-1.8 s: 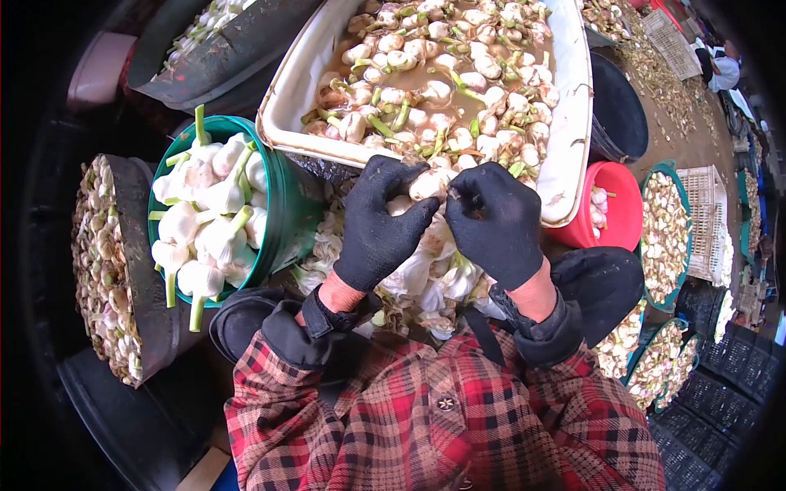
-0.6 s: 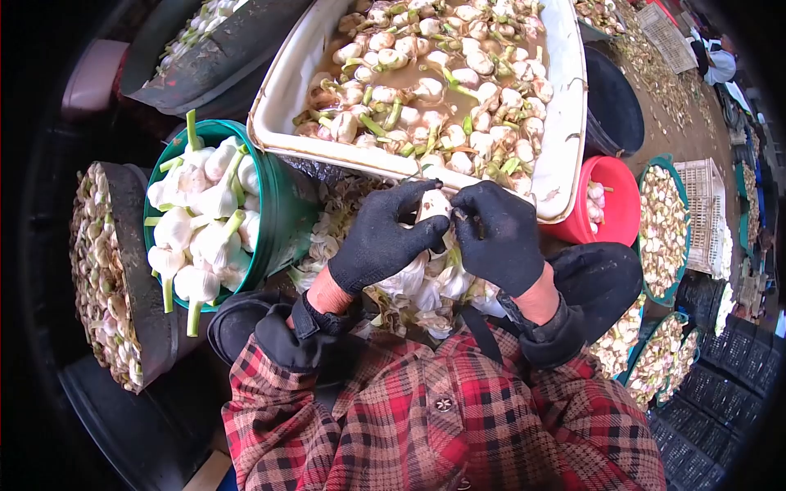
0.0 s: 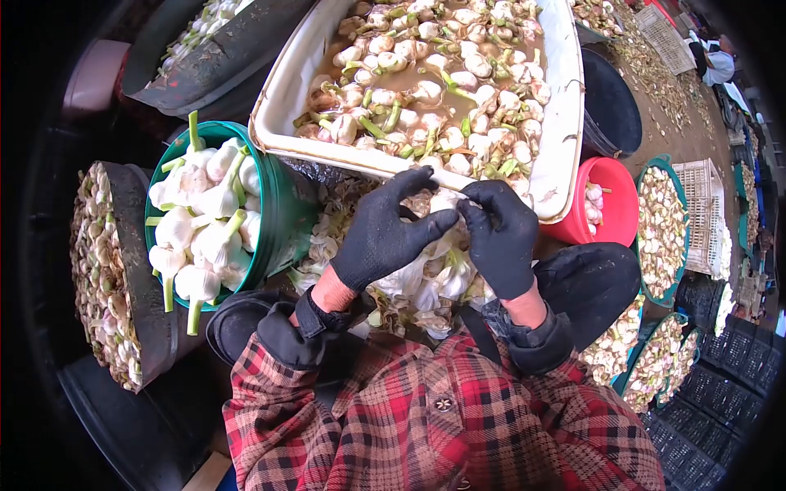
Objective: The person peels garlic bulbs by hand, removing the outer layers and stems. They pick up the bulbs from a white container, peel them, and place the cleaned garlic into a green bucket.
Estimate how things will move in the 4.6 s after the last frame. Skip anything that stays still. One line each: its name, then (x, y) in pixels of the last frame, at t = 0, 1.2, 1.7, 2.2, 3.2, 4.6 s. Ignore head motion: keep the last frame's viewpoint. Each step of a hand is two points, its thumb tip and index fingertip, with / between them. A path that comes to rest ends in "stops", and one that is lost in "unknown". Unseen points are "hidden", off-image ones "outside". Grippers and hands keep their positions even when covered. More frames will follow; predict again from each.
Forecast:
garlic bulb with green stem: (443, 205) (437, 205) (647, 165) hidden hidden hidden
left hand: (450, 222)/(432, 174) (428, 220)/(436, 187) outside (308, 92)/(306, 46) (368, 168)/(360, 146) (377, 181)/(364, 149)
right hand: (465, 207)/(467, 196) (467, 253)/(470, 217) (654, 172)/(658, 158) (440, 118)/(420, 99) (400, 143)/(394, 144) (411, 181)/(417, 159)

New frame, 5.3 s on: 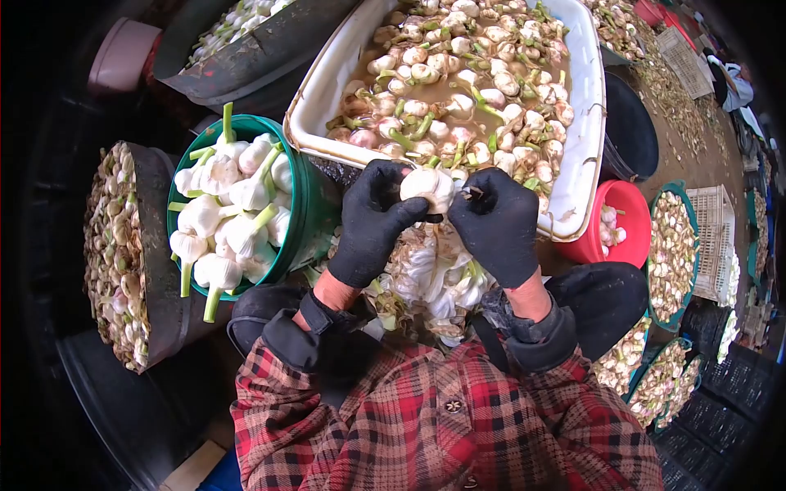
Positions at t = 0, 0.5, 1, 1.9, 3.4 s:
garlic bulb with green stem: (426, 189) (434, 193) (437, 210) (441, 227) outside
left hand: (426, 203)/(413, 174) (422, 194)/(434, 168) (447, 230)/(447, 210) (455, 239)/(451, 218) (185, 42)/(228, 15)
right hand: (457, 200)/(469, 193) (481, 198)/(477, 180) (468, 216)/(468, 209) (461, 219)/(465, 216) (438, 235)/(431, 208)

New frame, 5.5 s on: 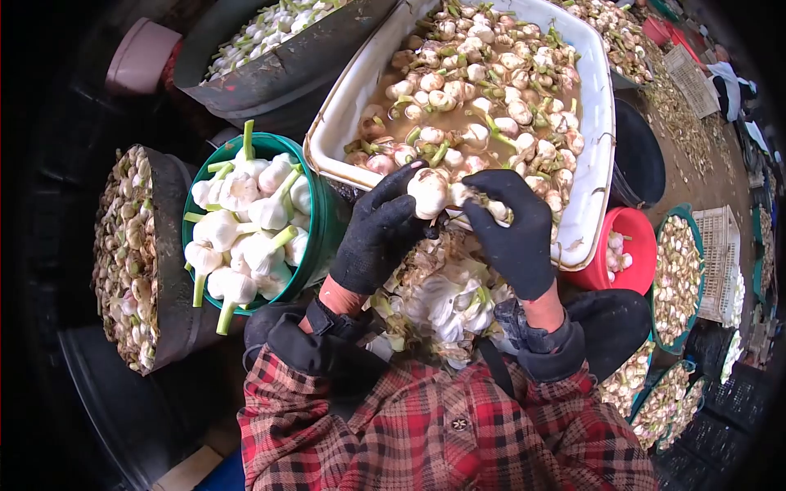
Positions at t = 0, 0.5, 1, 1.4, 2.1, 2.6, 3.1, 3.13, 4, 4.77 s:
garlic bulb with green stem: (429, 193) (439, 208) (445, 226) (450, 244) (464, 263) (467, 289) (467, 287) (465, 283) (437, 278) hidden
left hand: (428, 219)/(435, 186) (441, 219)/(442, 191) (452, 245)/(452, 204) (459, 265)/(460, 230) (469, 281)/(467, 240) (466, 306)/(482, 276) (462, 302)/(478, 277) (459, 295)/(473, 271) (443, 242)/(457, 229) (447, 229)/(419, 193)
right hand: (477, 202)/(476, 182) (469, 217)/(470, 210) (471, 228)/(476, 221) (472, 236)/(475, 230) (482, 245)/(481, 244) (480, 265)/(482, 259) (487, 263)/(491, 257) (489, 265)/(494, 260) (456, 157)/(451, 146) (465, 219)/(471, 206)

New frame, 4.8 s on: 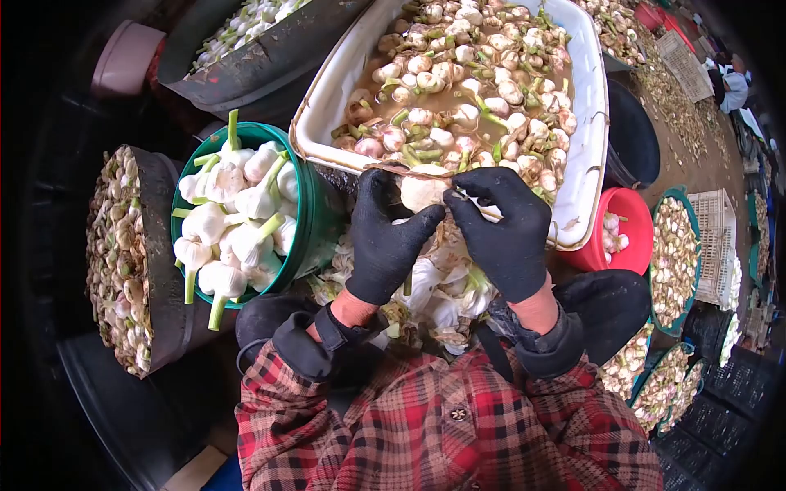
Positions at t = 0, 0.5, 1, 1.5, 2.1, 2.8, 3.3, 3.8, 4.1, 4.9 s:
garlic bulb with green stem: hidden hidden (416, 262) (428, 280) hidden hidden (251, 84) hidden hidden hidden
garlic bulb with green stem: (424, 190) (431, 200) (448, 207) (457, 223) (461, 240) (461, 266) (283, 25) hidden hidden hidden
left hand: (439, 208)/(408, 172) (441, 217)/(413, 185) (438, 223)/(445, 187) (469, 242)/(469, 221) (470, 260)/(454, 227) (468, 280)/(470, 228) (235, 47)/(262, 35) (351, 106)/(339, 84) (444, 205)/(439, 183) (460, 222)/(464, 201)
right hand: (457, 197)/(462, 183) (460, 204)/(465, 198) (524, 205)/(521, 186) (488, 229)/(489, 220) (483, 235)/(482, 227) (477, 244)/(480, 240) (491, 285)/(489, 265) (497, 170)/(477, 154) (497, 170)/(490, 149) (499, 163)/(489, 137)

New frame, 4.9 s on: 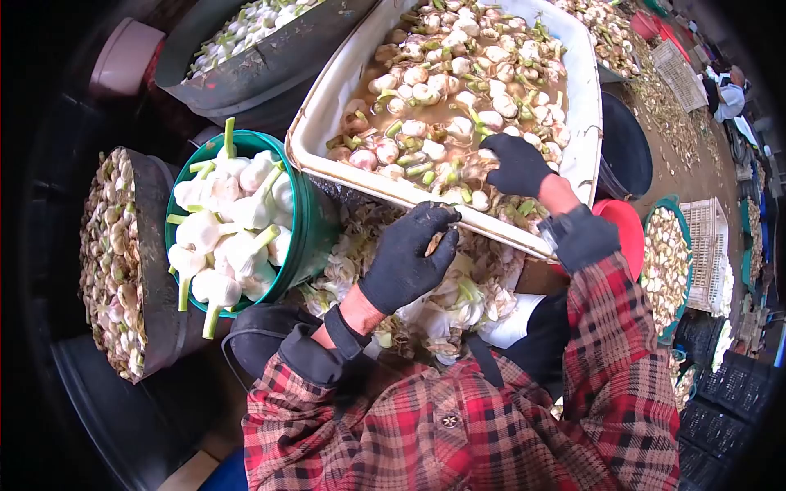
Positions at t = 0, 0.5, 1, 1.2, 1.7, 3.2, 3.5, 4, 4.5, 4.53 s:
garlic bulb with green stem: (480, 164) (459, 220) (443, 211) (443, 214) (442, 227) (458, 239) (458, 243) (462, 249) (464, 271) (464, 272)
left hand: (453, 237)/(458, 217) (455, 243)/(450, 199) (444, 227)/(434, 190) (447, 230)/(433, 192) (441, 241)/(435, 205) (454, 249)/(458, 206) (462, 254)/(455, 211) (465, 258)/(470, 234) (466, 295)/(471, 244) (465, 294)/(471, 244)
right hand: (492, 176)/(483, 150) (466, 230)/(466, 230) (476, 239)/(481, 219) (467, 233)/(474, 214) (468, 242)/(476, 240) (487, 249)/(489, 225) (487, 251)/(489, 237) (486, 258)/(486, 247) (487, 261)/(489, 253) (486, 261)/(488, 252)

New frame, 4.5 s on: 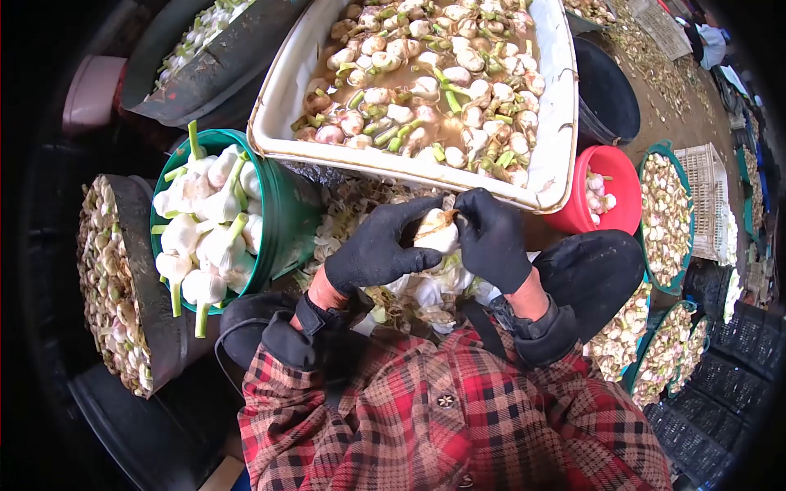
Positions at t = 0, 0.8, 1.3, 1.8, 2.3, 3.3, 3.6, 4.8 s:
garlic bulb with green stem: (437, 232) (433, 215) (441, 234) (412, 237) hidden hidden hidden hidden
garlic bulb with green stem: hidden hidden hidden hidden hidden (428, 140) (397, 157) (418, 184)
left hand: (440, 255)/(442, 201) (443, 233)/(423, 198) (439, 251)/(446, 210) (403, 239)/(421, 209) (295, 57)/(323, 36) (421, 176)/(408, 149) (395, 170)/(383, 149) (400, 186)/(408, 163)
right hand: (461, 217)/(462, 208) (458, 214)/(461, 209) (456, 209)/(456, 208) (472, 247)/(470, 235) (466, 188)/(460, 174) (431, 159)/(419, 112) (423, 173)/(428, 139) (474, 170)/(482, 169)

